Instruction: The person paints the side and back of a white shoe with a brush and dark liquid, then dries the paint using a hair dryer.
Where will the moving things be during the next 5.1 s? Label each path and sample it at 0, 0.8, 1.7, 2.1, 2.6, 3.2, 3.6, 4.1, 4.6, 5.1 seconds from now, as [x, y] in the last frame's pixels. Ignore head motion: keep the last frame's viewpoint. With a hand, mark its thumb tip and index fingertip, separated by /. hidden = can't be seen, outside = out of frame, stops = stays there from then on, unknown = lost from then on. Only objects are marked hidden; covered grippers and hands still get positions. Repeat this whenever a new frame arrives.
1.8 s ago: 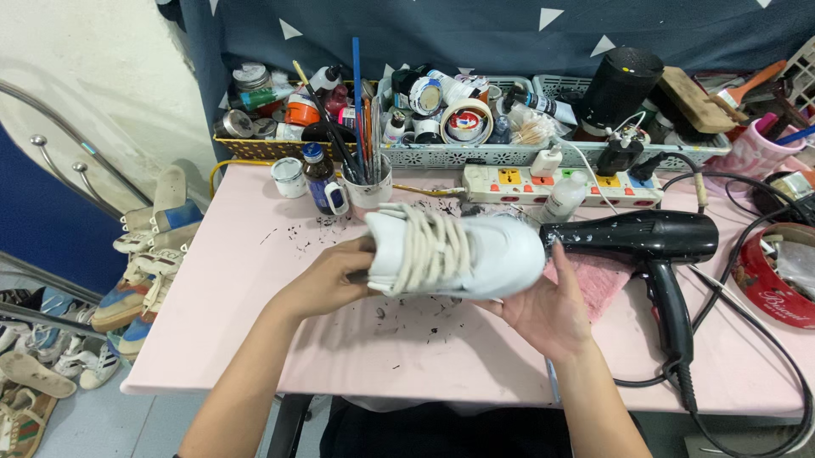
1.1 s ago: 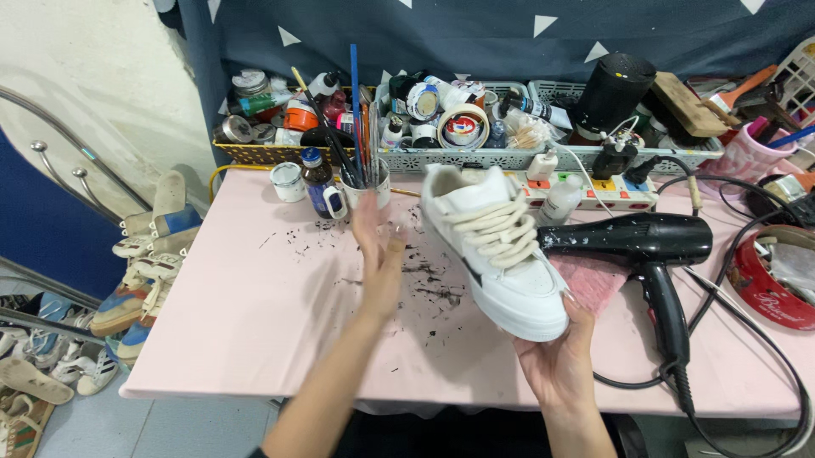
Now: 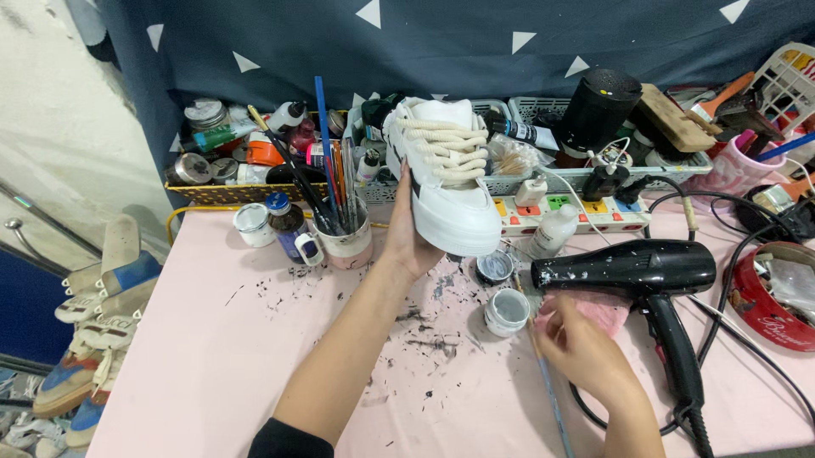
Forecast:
long paintbrush with wood and light blue handle: [544, 369] [628, 274] [612, 294] [585, 291] [589, 308] [590, 243] [591, 247] [582, 258] [589, 270] [654, 307]
left hand: [402, 164]/[452, 161] [406, 175]/[454, 170] [410, 176]/[456, 173] [410, 176]/[455, 174] [411, 177]/[455, 176] [409, 175]/[454, 175] [408, 175]/[453, 174] [407, 176]/[454, 174] [402, 177]/[453, 174] [408, 182]/[456, 176]
right hand: [535, 329]/[546, 312] [638, 299]/[627, 250] [534, 296]/[545, 297] [521, 300]/[537, 299] [524, 307]/[539, 306] [525, 254]/[533, 253] [525, 262]/[529, 257] [523, 261]/[531, 260] [524, 265]/[530, 268] [627, 281]/[639, 287]

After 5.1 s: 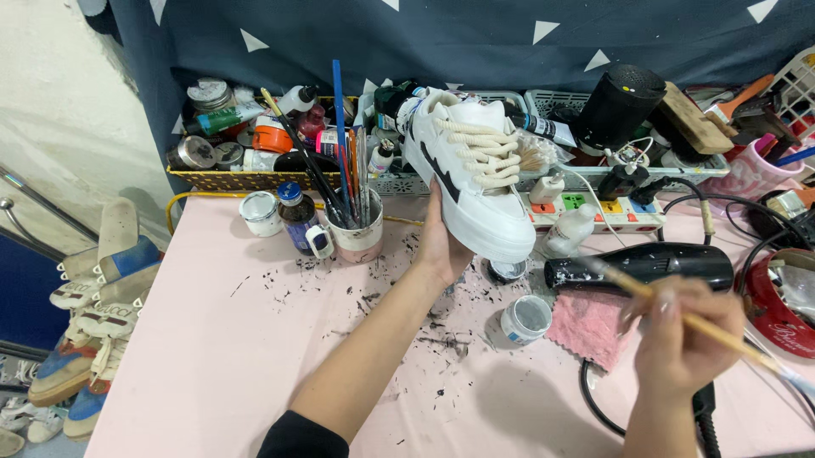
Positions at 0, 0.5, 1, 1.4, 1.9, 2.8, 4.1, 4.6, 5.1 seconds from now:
white sneaker with black trim: [469, 177] [469, 176] [468, 176] [468, 177] [469, 177] [470, 179] [470, 181] [482, 181] [407, 195]
long paintbrush with wood and light blue handle: [698, 324] [644, 356] [631, 368] [633, 366] [585, 361] [615, 366] [631, 367] [662, 375] [748, 366]
left hand: [429, 181]/[477, 175] [429, 179]/[478, 175] [430, 180]/[478, 174] [430, 181]/[479, 174] [430, 181]/[479, 178] [433, 184]/[478, 178] [438, 187]/[473, 182] [450, 192]/[485, 179] [443, 251]/[369, 207]
right hand: [664, 294]/[676, 301] [604, 307]/[634, 319] [588, 316]/[618, 326] [590, 318]/[616, 326] [551, 324]/[575, 328] [563, 310]/[592, 320] [584, 308]/[607, 319] [669, 351]/[693, 369] [763, 361]/[757, 354]

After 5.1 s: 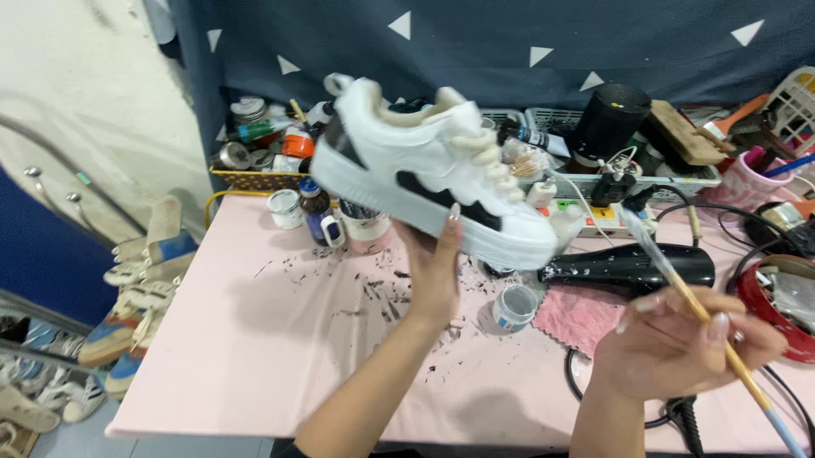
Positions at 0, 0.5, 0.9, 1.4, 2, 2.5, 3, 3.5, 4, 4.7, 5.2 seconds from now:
white sneaker with black trim: [430, 178] [355, 235] [358, 239] [366, 236] [367, 237] [368, 240] [371, 236] [374, 239] [376, 246] [382, 245] [387, 242]
long paintbrush with wood and light blue handle: [713, 331] [614, 344] [551, 346] [565, 344] [537, 372] [537, 359] [546, 345] [554, 348] [549, 345] [532, 355] [520, 368]
left hand: [455, 221]/[400, 190] [390, 257]/[367, 234] [390, 254]/[371, 235] [394, 255]/[375, 235] [397, 253]/[376, 235] [399, 253]/[373, 234] [402, 251]/[371, 237] [404, 251]/[381, 236] [409, 254]/[387, 242] [387, 257]/[377, 252] [370, 261]/[384, 247]
right hand: [722, 322]/[725, 324] [578, 302]/[597, 305] [510, 291]/[527, 296] [511, 287]/[525, 292] [482, 303]/[493, 309] [487, 292]/[500, 295] [490, 286]/[502, 290] [485, 290]/[497, 294] [485, 286]/[495, 289] [483, 288]/[494, 293] [475, 302]/[487, 306]

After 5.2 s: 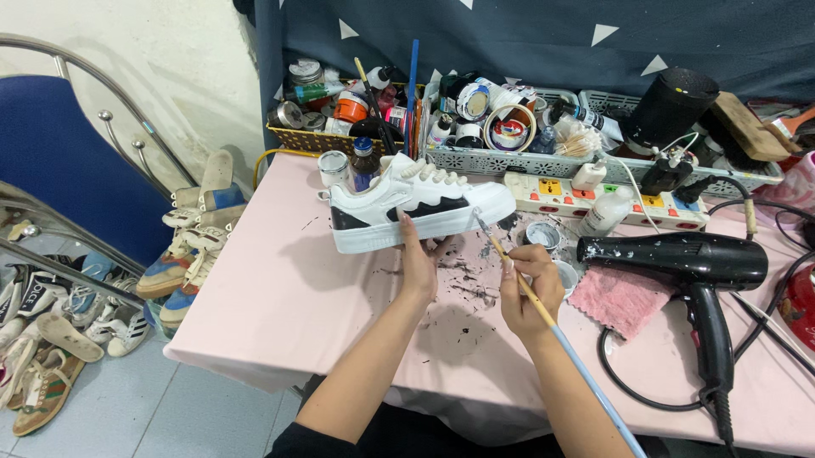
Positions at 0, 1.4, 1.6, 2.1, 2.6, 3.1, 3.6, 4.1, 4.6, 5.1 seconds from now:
white sneaker with black trim: [416, 205] [443, 212] [447, 209] [446, 208] [450, 203] [451, 204] [462, 195] [430, 244] [394, 251] [405, 247]
long paintbrush with wood and light blue handle: [551, 324] [557, 250] [565, 255] [577, 258] [579, 259] [574, 263] [585, 258] [547, 269] [669, 276] [697, 201]
left hand: [401, 221]/[410, 212] [393, 222]/[427, 205] [400, 225]/[398, 208] [417, 228]/[400, 214] [419, 235]/[389, 218] [389, 223]/[382, 214] [365, 220]/[361, 191] [365, 254]/[353, 237] [359, 269]/[331, 247] [380, 265]/[342, 243]
right hand: [509, 261]/[522, 264] [509, 251]/[553, 224] [516, 248]/[562, 225] [522, 248]/[567, 226] [524, 246]/[570, 228] [522, 248]/[566, 229] [527, 245]/[573, 222] [500, 263]/[532, 234] [650, 222]/[616, 227] [693, 219]/[704, 209]

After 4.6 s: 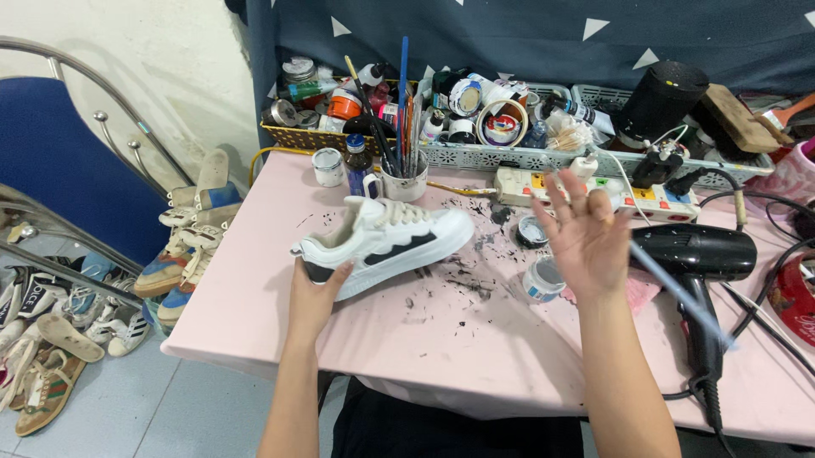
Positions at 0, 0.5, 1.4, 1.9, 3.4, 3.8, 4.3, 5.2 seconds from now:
white sneaker with black trim: [382, 246] [392, 241] [404, 257] [404, 257] [429, 248] stops
long paintbrush with wood and light blue handle: [649, 265] [678, 191] [631, 290] [599, 277] [555, 341] [587, 320] [588, 330] [552, 356]
left hand: [349, 265]/[322, 244] [370, 260]/[332, 240] [357, 273]/[273, 221] [393, 252]/[351, 211] [418, 235]/[401, 215] stops
right hand: [631, 212]/[599, 218] [675, 209]/[684, 199] [598, 274]/[621, 278] [576, 261]/[598, 267] [512, 282]/[521, 278] [526, 272]/[534, 268] [510, 282]/[514, 281] [489, 299]/[496, 298]

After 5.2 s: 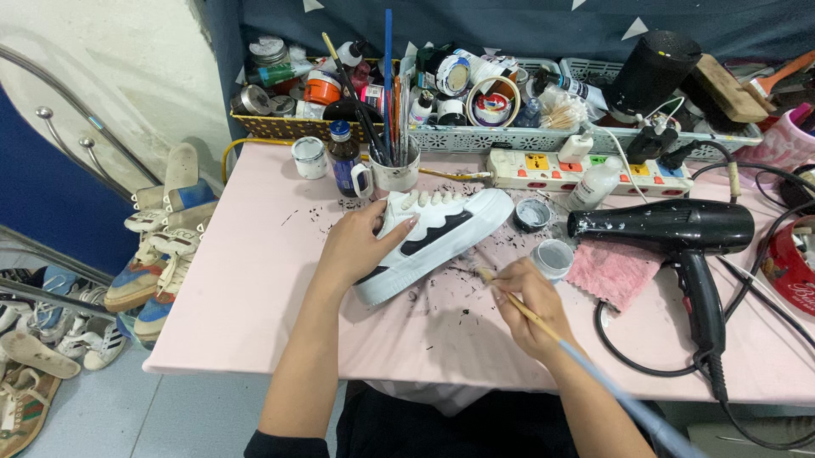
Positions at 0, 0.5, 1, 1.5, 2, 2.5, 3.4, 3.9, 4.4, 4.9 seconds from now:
long paintbrush with wood and light blue handle: [567, 346] [565, 339] [604, 318] [616, 317] [586, 336] [626, 286] [693, 280] [632, 203] [637, 193] [647, 259]
right hand: [496, 291]/[505, 291] [516, 276]/[520, 280] [539, 265]/[544, 265] [530, 277]/[534, 276] [506, 287]/[514, 287] [552, 235]/[560, 243] [635, 224]/[637, 231] [564, 206]/[571, 208] [574, 204]/[585, 207] [553, 242]/[563, 240]

